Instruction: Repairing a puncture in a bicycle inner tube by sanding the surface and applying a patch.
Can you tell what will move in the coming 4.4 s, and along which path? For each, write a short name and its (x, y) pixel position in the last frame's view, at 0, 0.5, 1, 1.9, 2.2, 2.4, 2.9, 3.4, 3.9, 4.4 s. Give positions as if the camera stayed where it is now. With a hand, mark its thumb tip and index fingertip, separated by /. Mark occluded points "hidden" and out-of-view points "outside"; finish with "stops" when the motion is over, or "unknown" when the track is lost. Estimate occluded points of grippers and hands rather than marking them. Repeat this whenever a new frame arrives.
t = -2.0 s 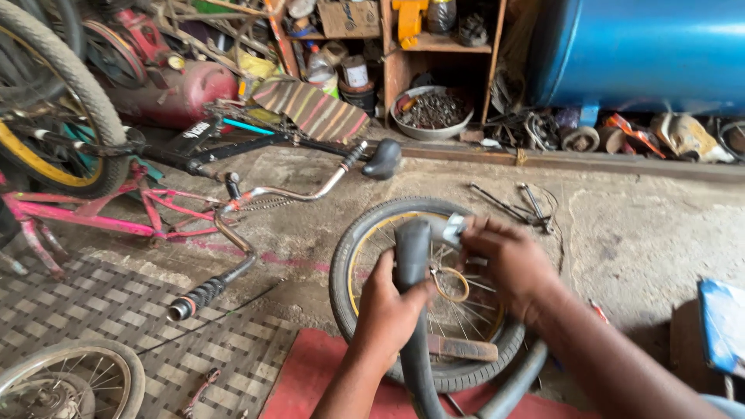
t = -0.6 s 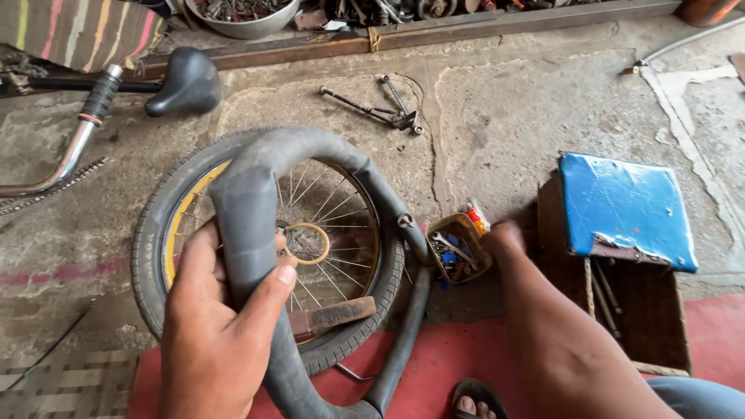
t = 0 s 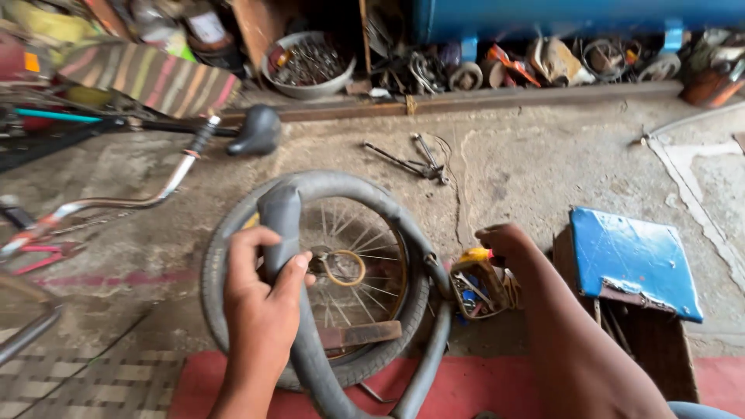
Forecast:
grey rubber inner tube: (281, 233) (232, 247) (238, 254) (244, 267) (266, 254) (277, 253) (278, 257) stops
yellow and red glue tube: (478, 255) (459, 267) (423, 284) (187, 396) (237, 354) (248, 365) (232, 388) (235, 391) (247, 384) (257, 377)
left hand: (305, 255)/(276, 237) (260, 280)/(263, 272) (274, 296)/(281, 286) (289, 299)/(277, 284) (315, 309)/(289, 284) (321, 319)/(301, 289) (323, 323)/(302, 292) (323, 323)/(302, 294) (326, 326)/(305, 295) (332, 324)/(308, 292)
right hand: (482, 245)/(485, 241) (460, 270)/(461, 262) (461, 229)/(459, 224) (320, 273)/(324, 265) (338, 226)/(355, 252) (324, 246)/(347, 264) (323, 255)/(334, 255) (327, 272)/(334, 264) (333, 259)/(357, 272) (338, 259)/(358, 265)

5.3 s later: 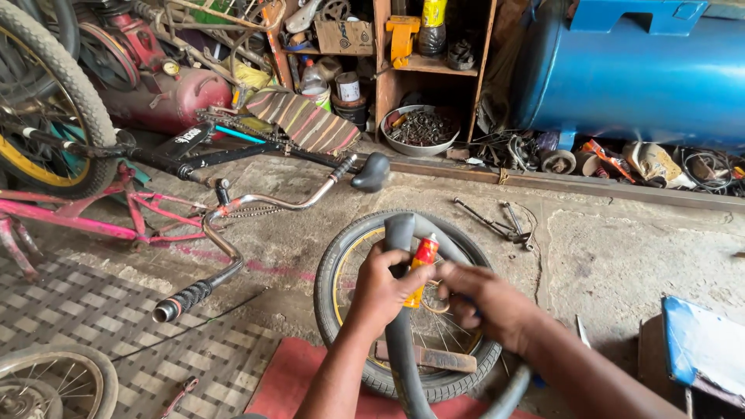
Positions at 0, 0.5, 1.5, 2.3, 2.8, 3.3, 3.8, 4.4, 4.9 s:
grey rubber inner tube: (398, 244) (401, 275) (425, 283) (438, 296) (438, 296) (436, 296) (432, 293) (432, 294) (407, 282)
yellow and red glue tube: (420, 270) (419, 253) (501, 221) (469, 245) (473, 245) (471, 245) (473, 244) (472, 244) (464, 252)
left hand: (435, 274)/(418, 265) (418, 252)/(413, 251) (427, 301)/(440, 292) (455, 317)/(452, 306) (456, 315)/(451, 305) (455, 314)/(451, 303) (450, 311)/(450, 302) (452, 311)/(451, 302) (414, 274)/(418, 255)
right hand: (445, 271)/(439, 281) (447, 260)/(441, 262) (531, 195)/(526, 212) (491, 214)/(484, 238) (493, 215)/(488, 239) (490, 216)/(484, 238) (494, 214)/(486, 236) (493, 214)/(486, 237) (496, 264)/(485, 274)

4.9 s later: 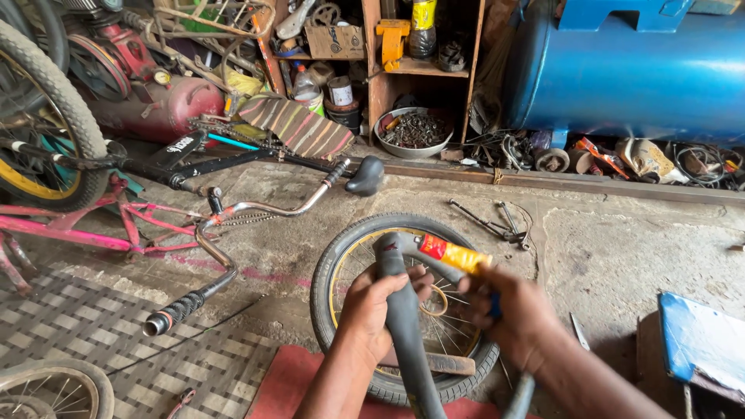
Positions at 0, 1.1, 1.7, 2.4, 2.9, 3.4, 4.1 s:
grey rubber inner tube: (398, 285) (405, 278) (411, 276) (416, 279) (395, 269) (363, 274) (371, 267)
yellow and red glue tube: (454, 254) (427, 300) (431, 300) (437, 304) (441, 300) (448, 370) (448, 370)
left hand: (405, 277)/(409, 258) (428, 294)/(418, 264) (437, 295)/(424, 264) (441, 303)/(429, 267) (419, 288)/(404, 266) (382, 283)/(367, 268) (387, 273)/(367, 252)
right hand: (486, 264)/(475, 274) (461, 249)/(446, 252) (450, 266)/(441, 259) (449, 270)/(460, 265) (456, 272)/(461, 270) (432, 351)/(438, 348) (432, 310)/(434, 306)

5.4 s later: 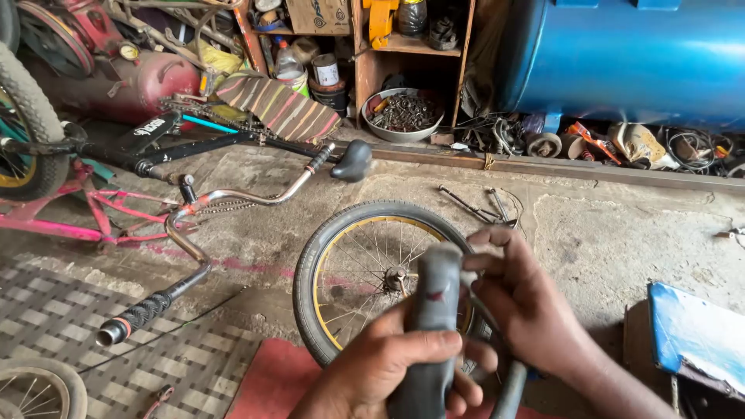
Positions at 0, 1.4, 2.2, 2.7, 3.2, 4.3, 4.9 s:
grey rubber inner tube: (435, 308) (435, 313) (428, 293) (416, 290) (420, 296) (428, 302) (418, 300)
left hand: (455, 340)/(466, 299) (454, 345)/(450, 305) (438, 311)/(453, 282) (425, 308)/(435, 286) (426, 315)/(437, 290) (436, 323)/(445, 289) (424, 318)/(441, 282)
right hand: (477, 289)/(469, 243) (464, 287)/(441, 247) (464, 272)/(455, 242) (456, 315)/(434, 258) (454, 320)/(432, 264) (461, 321)/(434, 280) (462, 316)/(437, 278)

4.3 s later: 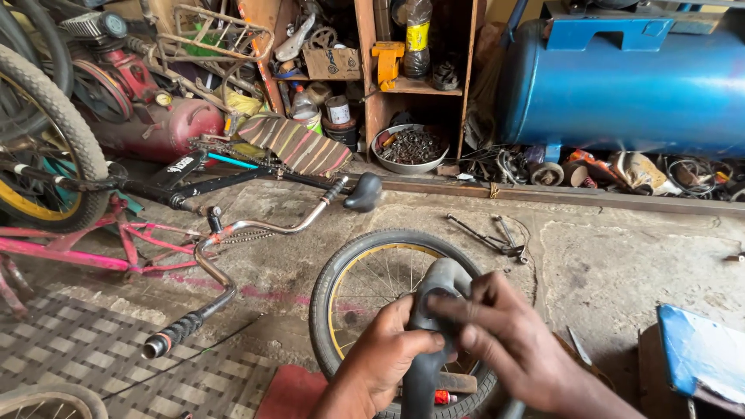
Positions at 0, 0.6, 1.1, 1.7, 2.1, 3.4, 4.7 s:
grey rubber inner tube: (432, 320) (422, 318) (420, 314) (429, 321) (422, 320) (389, 302) (379, 283)
yellow and red glue tube: (442, 398) (442, 398) (442, 398) (442, 398) (442, 398) (429, 361) (424, 283)
left hand: (439, 339)/(448, 309) (428, 334)/(443, 301) (424, 331)/(439, 306) (433, 339)/(447, 306) (429, 333)/(437, 301) (396, 308)/(407, 289) (397, 282)/(394, 271)
right hand: (461, 335)/(436, 298) (462, 331)/(440, 297) (469, 319)/(445, 289) (463, 315)/(437, 284) (471, 311)/(464, 303) (443, 370)/(442, 366) (458, 281)/(442, 299)

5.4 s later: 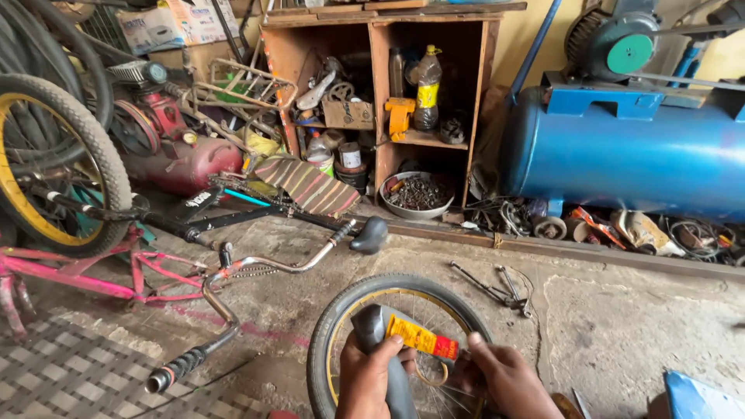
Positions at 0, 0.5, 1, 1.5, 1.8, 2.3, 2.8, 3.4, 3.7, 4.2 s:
grey rubber inner tube: (375, 335) (377, 334) (376, 335) (395, 339) (399, 339) (439, 381) (429, 373) stops
yellow and red glue tube: (423, 339) (423, 338) (423, 337) (445, 361) (445, 380) (479, 327) (507, 315) (492, 320) (482, 320) (476, 326)
small blue and silver patch: hidden hidden hidden hidden (476, 408) (477, 362) (510, 348) (509, 348) hidden hidden
left hand: (398, 334)/(390, 325) (399, 337)/(392, 325) (397, 336)/(391, 323) (420, 349)/(408, 323) (422, 352)/(409, 325) (445, 408)/(468, 382) (435, 390)/(455, 369) (440, 388)/(453, 370) stops
right hand: (468, 340)/(464, 365) (472, 346)/(467, 366) (468, 341)/(461, 367) (460, 345)/(451, 356) (444, 364)/(437, 369) (481, 311)/(463, 329) (512, 293)/(498, 307) (509, 297)/(483, 307) (493, 303)/(483, 318) (481, 310)/(477, 333)

